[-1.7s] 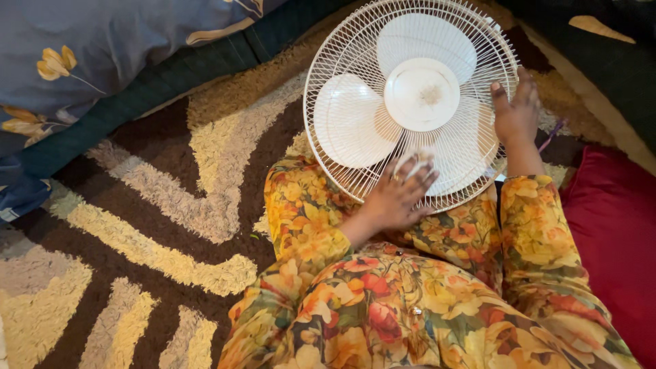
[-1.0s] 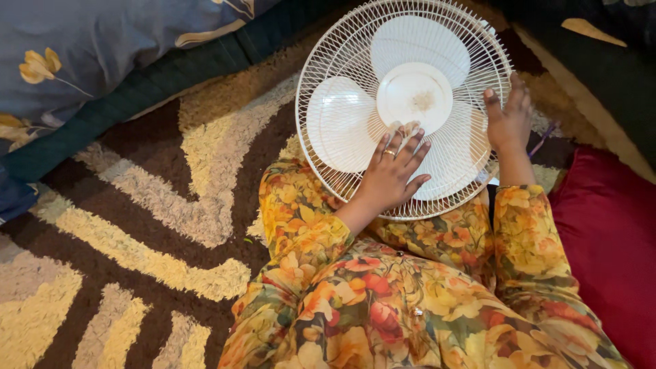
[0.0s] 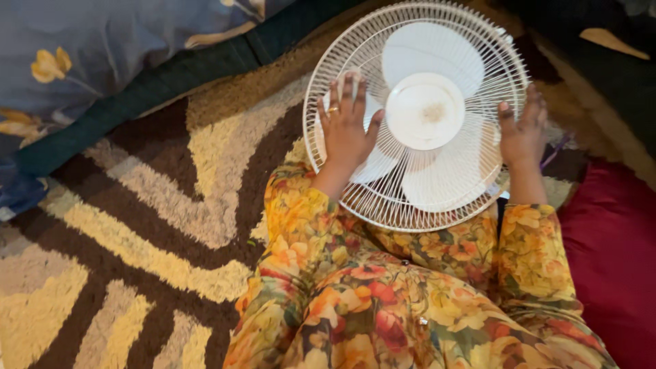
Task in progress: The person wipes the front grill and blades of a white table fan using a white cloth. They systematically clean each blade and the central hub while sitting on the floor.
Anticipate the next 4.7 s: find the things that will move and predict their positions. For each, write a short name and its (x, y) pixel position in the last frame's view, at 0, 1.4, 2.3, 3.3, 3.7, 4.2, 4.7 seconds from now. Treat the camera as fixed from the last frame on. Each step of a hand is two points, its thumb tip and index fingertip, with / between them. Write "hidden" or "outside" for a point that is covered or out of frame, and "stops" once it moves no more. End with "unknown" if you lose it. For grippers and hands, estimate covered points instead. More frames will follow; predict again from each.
white table fan: (424, 111) (415, 112) (417, 106) (410, 105) (418, 104) (413, 103) (407, 109)
small white cloth: (348, 84) (348, 117) (332, 78) (357, 114) (355, 110) (360, 116) (369, 134)
left hand: (383, 115)/(363, 79) (381, 144)/(362, 108) (373, 102)/(343, 72) (379, 147)/(368, 110) (367, 139)/(359, 109) (363, 132)/(348, 94) (373, 143)/(354, 122)
right hand: (501, 104)/(533, 86) (494, 102)/(529, 81) (501, 101)/(549, 80) (467, 114)/(505, 78) (455, 126)/(471, 91) (457, 127)/(473, 92) (456, 133)/(476, 100)

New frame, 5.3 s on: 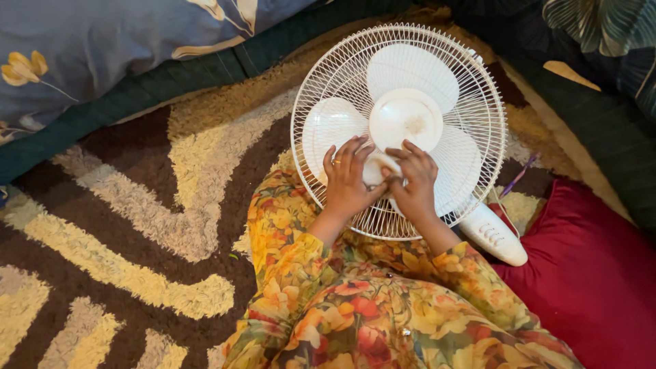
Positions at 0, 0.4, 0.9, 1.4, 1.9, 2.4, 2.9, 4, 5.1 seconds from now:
small white cloth: (379, 167) (388, 158) (389, 172) (369, 167) (367, 177) (373, 176) (366, 189) (372, 189) (450, 138)
left hand: (388, 181)/(370, 147) (389, 173)/(358, 153) (395, 186)/(382, 167) (377, 180)/(349, 142) (371, 181)/(344, 144) (378, 185)/(368, 156) (366, 182)/(347, 149) (363, 194)/(361, 181) (393, 130)/(378, 98)
right hand: (387, 171)/(392, 156) (409, 158)/(401, 147) (390, 169)/(397, 144) (370, 191)/(372, 164) (371, 194)/(374, 173) (381, 189)/(381, 174) (357, 201)/(368, 167) (365, 191)/(372, 175) (443, 142)/(448, 128)

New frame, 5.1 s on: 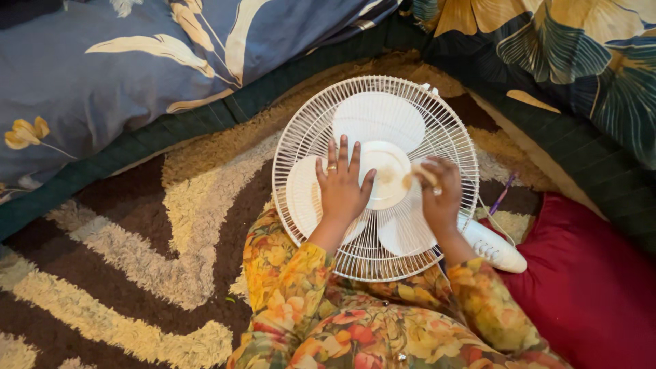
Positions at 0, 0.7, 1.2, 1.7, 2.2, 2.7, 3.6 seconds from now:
small white cloth: (424, 175) (448, 139) (400, 172) (429, 146) (433, 86) (420, 92) (383, 159)
right hand: (419, 179)/(422, 167) (451, 141)/(445, 136) (409, 176)/(400, 163) (436, 148)/(428, 143) (437, 87)/(435, 79) (421, 95)/(420, 89) (390, 164)/(381, 153)

